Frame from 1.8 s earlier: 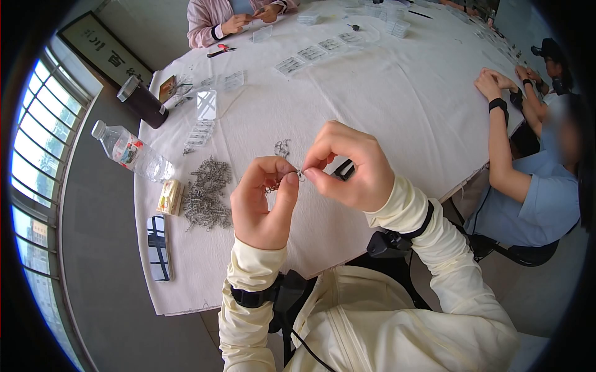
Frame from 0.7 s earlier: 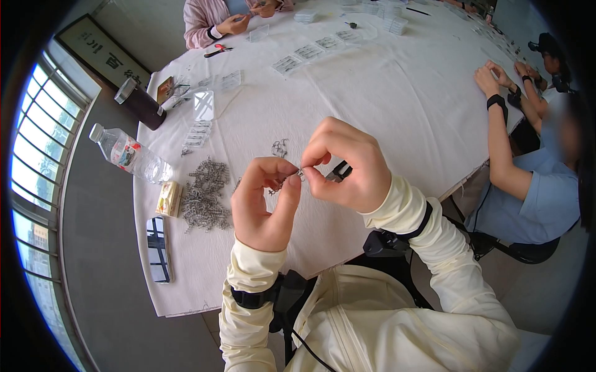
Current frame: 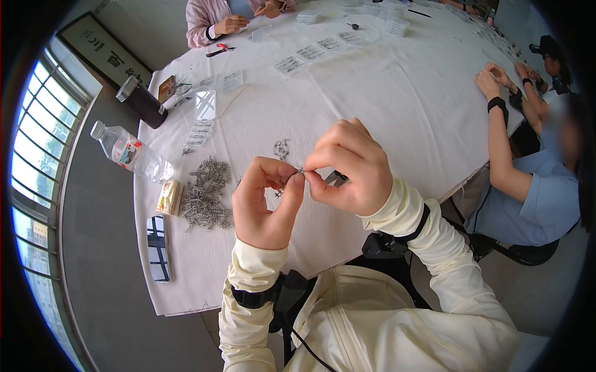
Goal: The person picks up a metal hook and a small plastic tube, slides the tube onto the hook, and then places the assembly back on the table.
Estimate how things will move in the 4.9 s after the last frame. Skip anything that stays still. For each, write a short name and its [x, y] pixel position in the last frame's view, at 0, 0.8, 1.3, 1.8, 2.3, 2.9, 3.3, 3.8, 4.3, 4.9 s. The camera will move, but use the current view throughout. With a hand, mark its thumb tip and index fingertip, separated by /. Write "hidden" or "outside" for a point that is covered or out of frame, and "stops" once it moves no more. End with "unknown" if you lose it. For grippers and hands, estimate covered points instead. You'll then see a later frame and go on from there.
tangled bunch of metal hooks: [291, 179] [299, 173] [297, 170] [299, 169] [301, 169] [302, 170] [302, 170] [304, 173] [294, 178] [292, 178]
left hand: [298, 178]/[290, 176] [297, 177]/[294, 174] [294, 173]/[291, 167] [293, 171]/[291, 164] [296, 173]/[294, 165] [297, 174]/[296, 165] [298, 174]/[291, 166] [300, 181]/[294, 171] stops

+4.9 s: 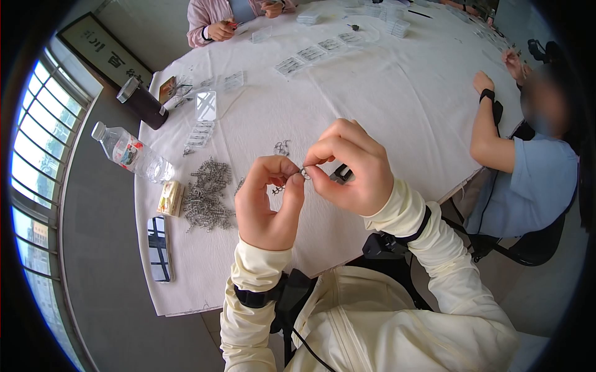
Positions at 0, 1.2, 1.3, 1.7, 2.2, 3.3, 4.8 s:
left hand: [296, 179]/[291, 173] [298, 175]/[292, 172] [298, 175]/[292, 171] [296, 175]/[290, 172] [296, 175]/[293, 170] [298, 178]/[293, 165] [294, 178]/[300, 165]
right hand: [313, 169]/[315, 163] [318, 170]/[323, 165] [316, 171]/[321, 166] [315, 171]/[319, 168] [316, 167]/[318, 163] [321, 165]/[322, 162] [320, 157]/[321, 156]

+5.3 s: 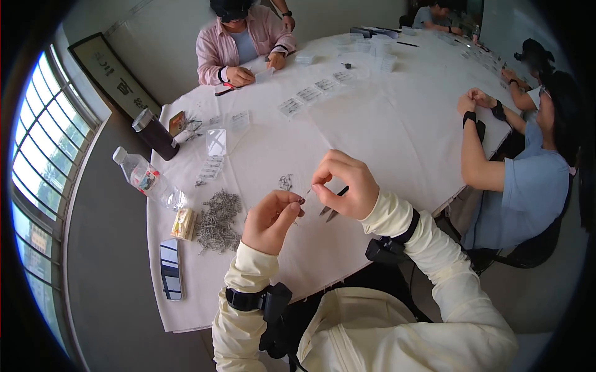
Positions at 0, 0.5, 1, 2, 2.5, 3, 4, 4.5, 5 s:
tangled bunch of metal hooks: [300, 203] [302, 206] [307, 211] [294, 198] [292, 191] [295, 193] [291, 191] [291, 191] [291, 196]
single small metal hook: [309, 190] [312, 202] hidden hidden hidden hidden hidden hidden hidden
left hand: [297, 206]/[301, 202] [295, 209]/[301, 203] [303, 219]/[304, 207] [283, 203]/[287, 193] [278, 196]/[282, 188] [287, 198]/[290, 188] [284, 198]/[287, 186] [283, 197]/[285, 189] [284, 204]/[290, 192]
right hand: [319, 185]/[321, 184] [327, 188]/[325, 183] [323, 210]/[325, 205] [314, 188]/[314, 186] [308, 185]/[309, 183] [301, 203]/[300, 187] [310, 192]/[309, 188] [313, 191]/[311, 189] [316, 188]/[313, 187]

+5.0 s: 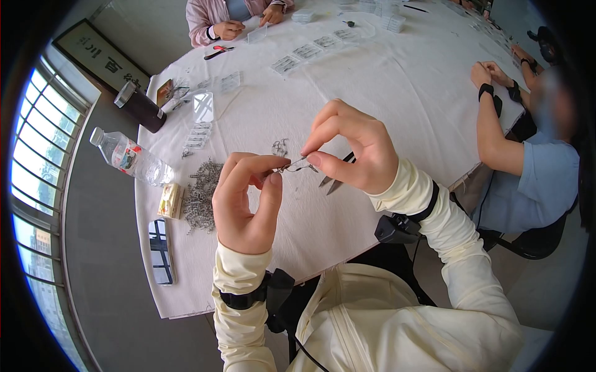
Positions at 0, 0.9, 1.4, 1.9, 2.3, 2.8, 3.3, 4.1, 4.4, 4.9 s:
tangled bunch of metal hooks: [283, 168] [287, 163] [287, 161] [286, 170] [293, 180] [288, 176] stops
left hand: [275, 178]/[282, 162] [275, 169]/[278, 157] [275, 167]/[280, 157] [276, 170]/[279, 161] [286, 179]/[290, 176] [286, 176]/[286, 171] [291, 177]/[286, 171] [285, 176]/[286, 170] stops
right hand: [315, 158]/[311, 157] [308, 158]/[311, 156] [305, 162]/[305, 157] [313, 153]/[316, 150] [310, 155]/[310, 150] [310, 174]/[304, 168] [310, 171]/[306, 167] [319, 162]/[322, 157] [309, 172]/[308, 167] [310, 167]/[312, 163]

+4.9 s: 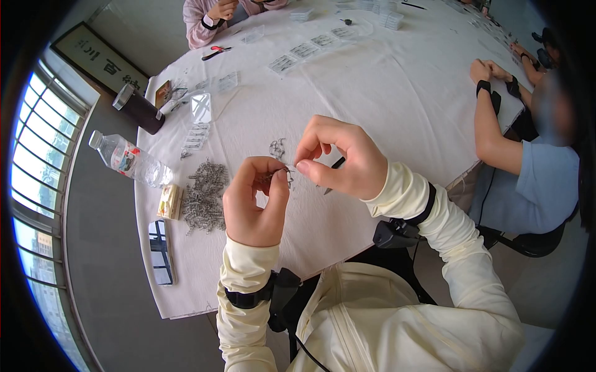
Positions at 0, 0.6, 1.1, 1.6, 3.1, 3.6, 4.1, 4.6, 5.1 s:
tangled bunch of metal hooks: [282, 176] [284, 173] [285, 173] [283, 178] [280, 176] [285, 172] [281, 188] [290, 180] [293, 180]
left hand: [279, 174]/[280, 169] [284, 178]/[283, 168] [284, 177]/[283, 167] [292, 178]/[285, 174] [284, 174]/[277, 173] [287, 175]/[282, 169] [285, 177]/[283, 174] [281, 172]/[284, 172] [279, 171]/[283, 171]

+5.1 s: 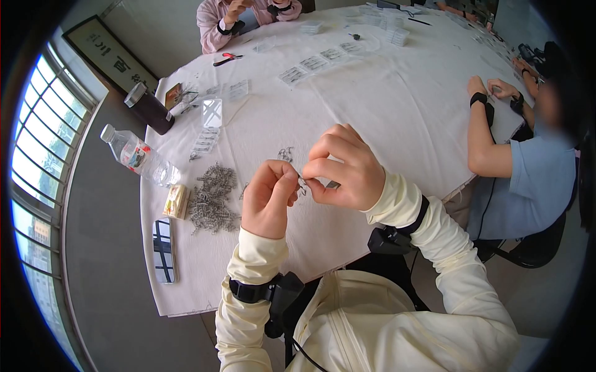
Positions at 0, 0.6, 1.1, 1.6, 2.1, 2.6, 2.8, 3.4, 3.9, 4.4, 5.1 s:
left hand: [289, 176]/[293, 176] [297, 175]/[302, 180] [296, 175]/[298, 179] [302, 180]/[305, 186] [291, 173]/[297, 182] [292, 176]/[298, 183] [289, 173]/[296, 182] [283, 169]/[293, 180] [284, 171]/[292, 176] [283, 172]/[286, 170] [290, 171]/[292, 170]

